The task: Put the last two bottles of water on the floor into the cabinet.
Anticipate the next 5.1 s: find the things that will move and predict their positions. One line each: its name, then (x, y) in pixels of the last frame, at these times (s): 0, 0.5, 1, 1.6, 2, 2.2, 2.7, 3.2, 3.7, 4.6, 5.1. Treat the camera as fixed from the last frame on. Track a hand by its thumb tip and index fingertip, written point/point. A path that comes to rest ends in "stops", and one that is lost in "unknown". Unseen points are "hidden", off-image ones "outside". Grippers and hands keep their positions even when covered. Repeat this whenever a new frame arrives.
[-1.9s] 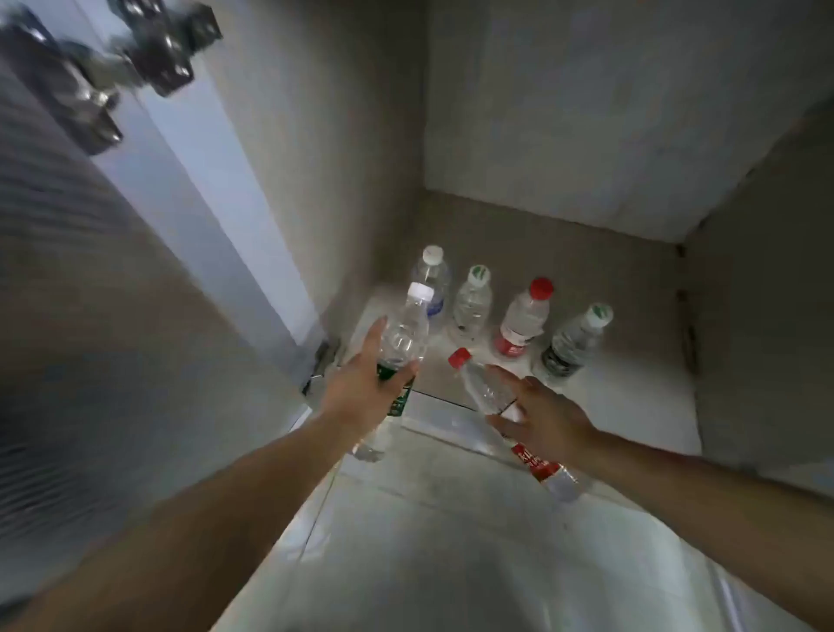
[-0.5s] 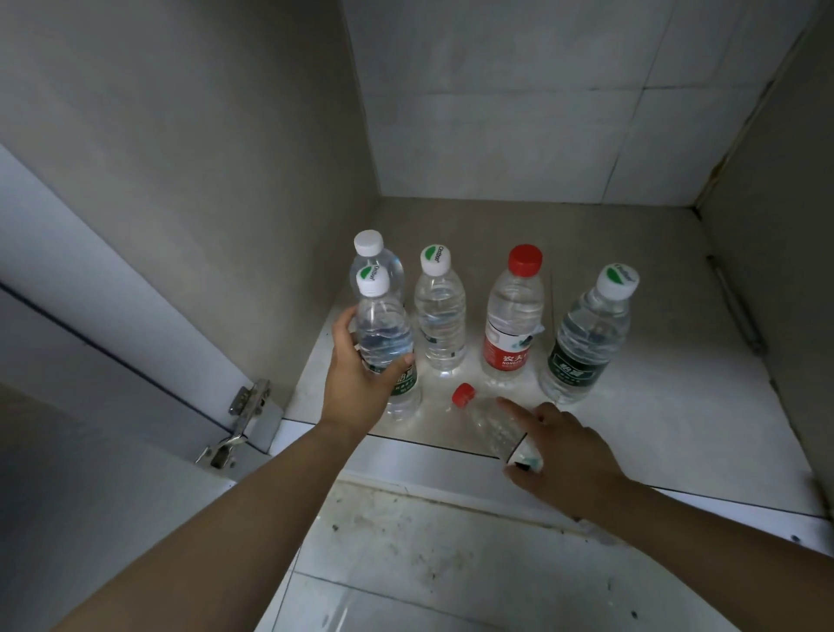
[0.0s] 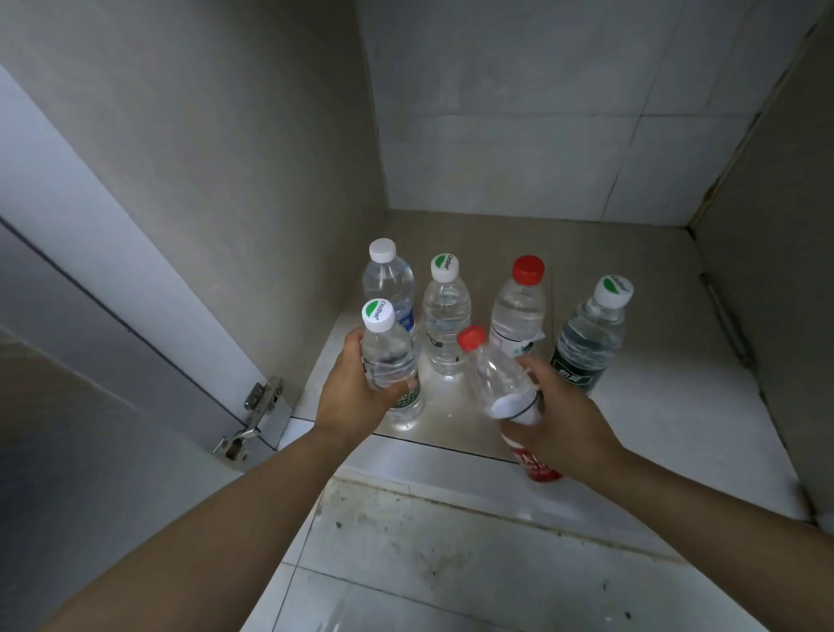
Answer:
red-capped water bottle: (508, 397) (485, 377) stops
blue-label water bottle: (388, 287) (388, 287) (388, 287) (388, 287) (383, 287) (380, 289) (360, 294) (355, 273) stops
clear water bottle with white-green cap: (446, 315) (446, 315) (446, 315) (446, 315) (442, 314) (439, 309) (423, 286) (426, 274) stops
red-capped water bottle with loose label: (519, 313) (519, 313) (519, 313) (519, 313) (519, 313) (519, 313) (519, 313) (519, 313) (519, 313) (518, 318) (584, 348)
green-label water bottle with white cap: (589, 337) (589, 337) (589, 337) (589, 337) (589, 337) (589, 337) (589, 337) (589, 337) (586, 315) (545, 240) (545, 240)
left hand: (416, 381)/(380, 327) (401, 349)/(369, 296) (386, 336)/(390, 300) (384, 246)/(376, 227) (391, 273)/(391, 244) (390, 268)/(388, 242) (358, 267)/(361, 248) (415, 255)/(406, 221) (415, 309)/(424, 299) (424, 307)/(433, 282) (423, 314)/(430, 290)
right hand: (492, 421)/(501, 361) (467, 401)/(498, 343) (490, 350)/(481, 308) (458, 288)/(468, 249) (439, 281)/(432, 251) (436, 274)/(429, 248) (420, 251)/(412, 229) (554, 283)/(556, 256) (596, 277)/(599, 247) (522, 280)/(519, 250) (598, 306)/(607, 280)

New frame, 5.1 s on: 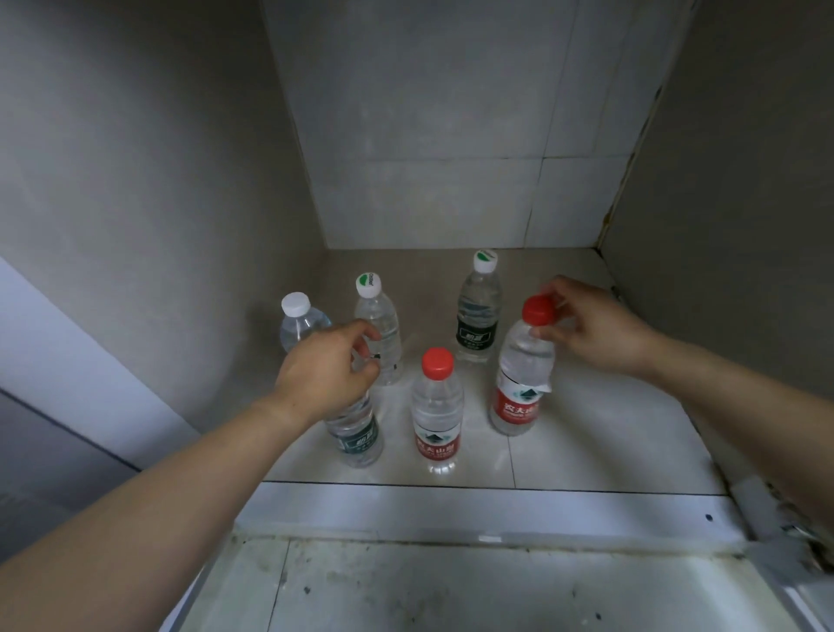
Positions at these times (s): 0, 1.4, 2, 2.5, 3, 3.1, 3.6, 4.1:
green-label water bottle with white cap: (352, 420) (372, 390) (366, 387) (367, 390) (366, 382) (366, 382) (363, 382) (318, 342)
red-capped water bottle: (438, 409) (493, 388) (487, 392) stops
blue-label water bottle: (304, 332) (304, 332) (304, 332) (304, 332) (311, 354) (312, 353) (284, 385) (265, 406)
red-capped water bottle with loose label: (524, 369) (527, 388) stops
green-label water bottle with white cap: (478, 308) (478, 308) (469, 305) (439, 326) (425, 336) (419, 351) stops
left hand: (373, 357)/(378, 333) (379, 356)/(372, 326) (367, 351)/(366, 320) (378, 354)/(372, 321) (311, 320)/(304, 295) (309, 319)/(306, 296) (280, 350)/(277, 330) (256, 366)/(256, 335)
right hand: (530, 332)/(535, 308) (493, 368)/(482, 332) (465, 280)/(461, 252) (435, 303)/(430, 277) (410, 301)/(406, 268) (389, 292)/(386, 261) (352, 361)/(337, 334) (305, 310)/(304, 293)

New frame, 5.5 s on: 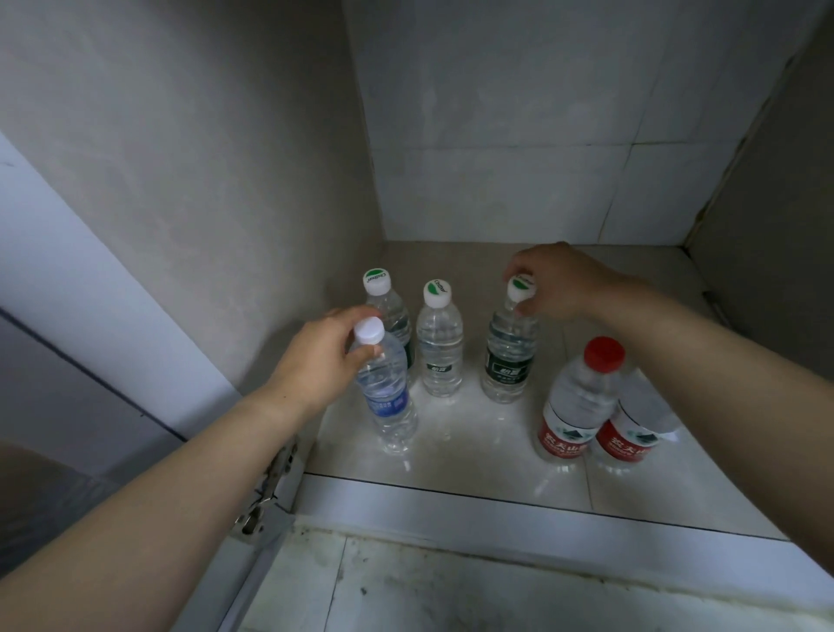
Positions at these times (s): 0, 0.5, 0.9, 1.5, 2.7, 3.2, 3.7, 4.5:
red-capped water bottle: (577, 401) (577, 401) (577, 401) (577, 401) (451, 392) (444, 397) (452, 402) (454, 402)
red-capped water bottle with loose label: (639, 417) (639, 417) (639, 417) (639, 417) (639, 417) (639, 417) (639, 417) (579, 408)
left hand: (378, 343)/(381, 312) (382, 342)/(382, 312) (370, 339)/(375, 309) (377, 345)/(376, 317) (374, 346)/(375, 315) (373, 341)/(378, 311) (446, 339)/(442, 308) (457, 368)/(454, 329)
right hand: (514, 305)/(506, 273) (513, 309)/(501, 282) (503, 305)/(489, 279) (540, 365)/(554, 340) (437, 360)/(435, 329) (428, 369)/(427, 333) (554, 356)/(550, 312) (563, 386)/(571, 341)

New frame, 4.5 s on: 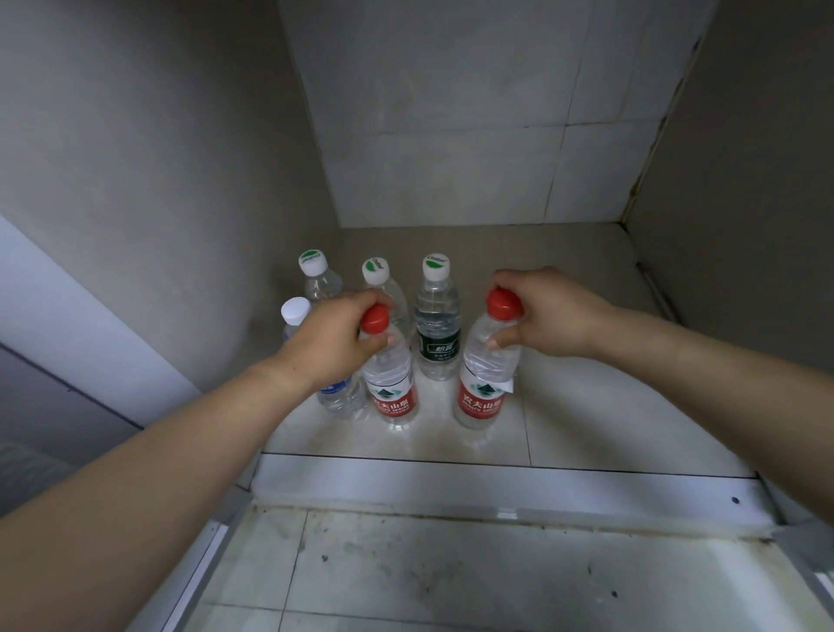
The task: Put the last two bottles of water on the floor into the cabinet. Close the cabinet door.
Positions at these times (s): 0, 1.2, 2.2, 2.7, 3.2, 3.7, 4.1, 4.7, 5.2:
red-capped water bottle with loose label: (489, 361) (439, 370) (433, 367) stops
cabinet door with white edge: (26, 476) (26, 476) (26, 476) (26, 476) (26, 476) (26, 476) (26, 476) outside outside
right hand: (487, 347)/(495, 307) (432, 359)/(424, 311) unknown

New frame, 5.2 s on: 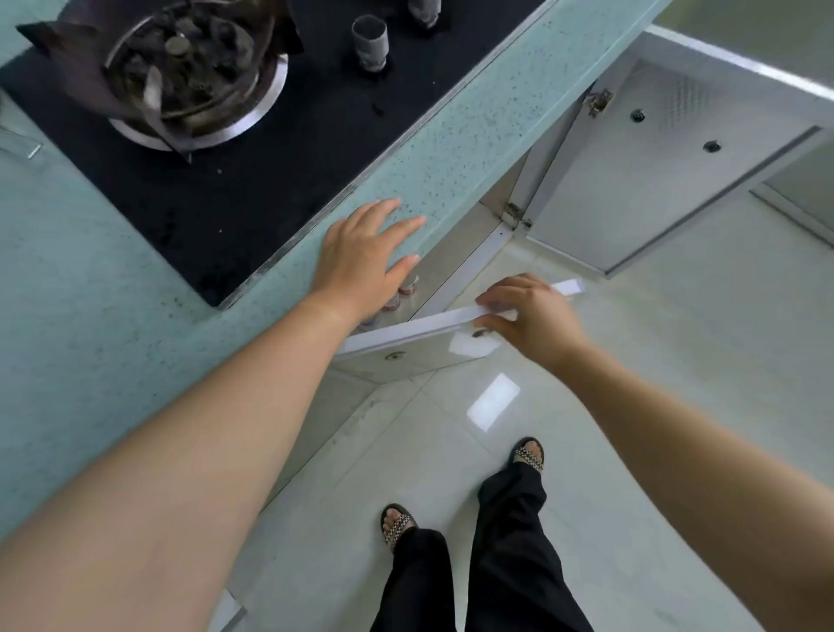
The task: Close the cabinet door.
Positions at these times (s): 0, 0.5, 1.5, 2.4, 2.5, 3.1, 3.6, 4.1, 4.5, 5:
cabinet door with white edge: (443, 336) (448, 310) (439, 274) stops
left hand: (411, 251)/(417, 214) (436, 223)/(436, 191) (434, 229)/(436, 193) (833, 191)/(792, 119) outside outside outside outside (745, 19)/(698, 43) (722, 51)/(691, 61)
right hand: (476, 320)/(481, 306) (526, 257)/(528, 240) (490, 216)/(521, 180) outside outside outside outside outside outside outside

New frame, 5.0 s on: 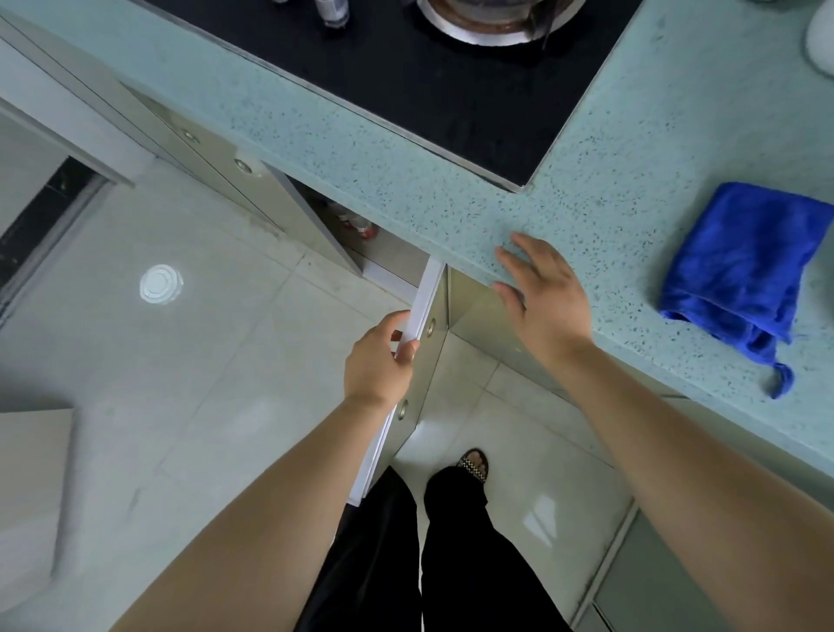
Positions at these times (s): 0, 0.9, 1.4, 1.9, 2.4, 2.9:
cabinet door with white edge: (407, 381) (364, 305) (347, 280) (353, 268) (361, 246) (362, 242)
left hand: (411, 336)/(407, 313) (341, 279)/(343, 274) (246, 242)/(246, 232) (250, 222)/(240, 208) (267, 178)/(241, 153) (270, 172)/(244, 155)
right hand: (502, 284)/(503, 254) (419, 256)/(435, 229) (364, 217)/(374, 186) (357, 200)/(374, 177) stops

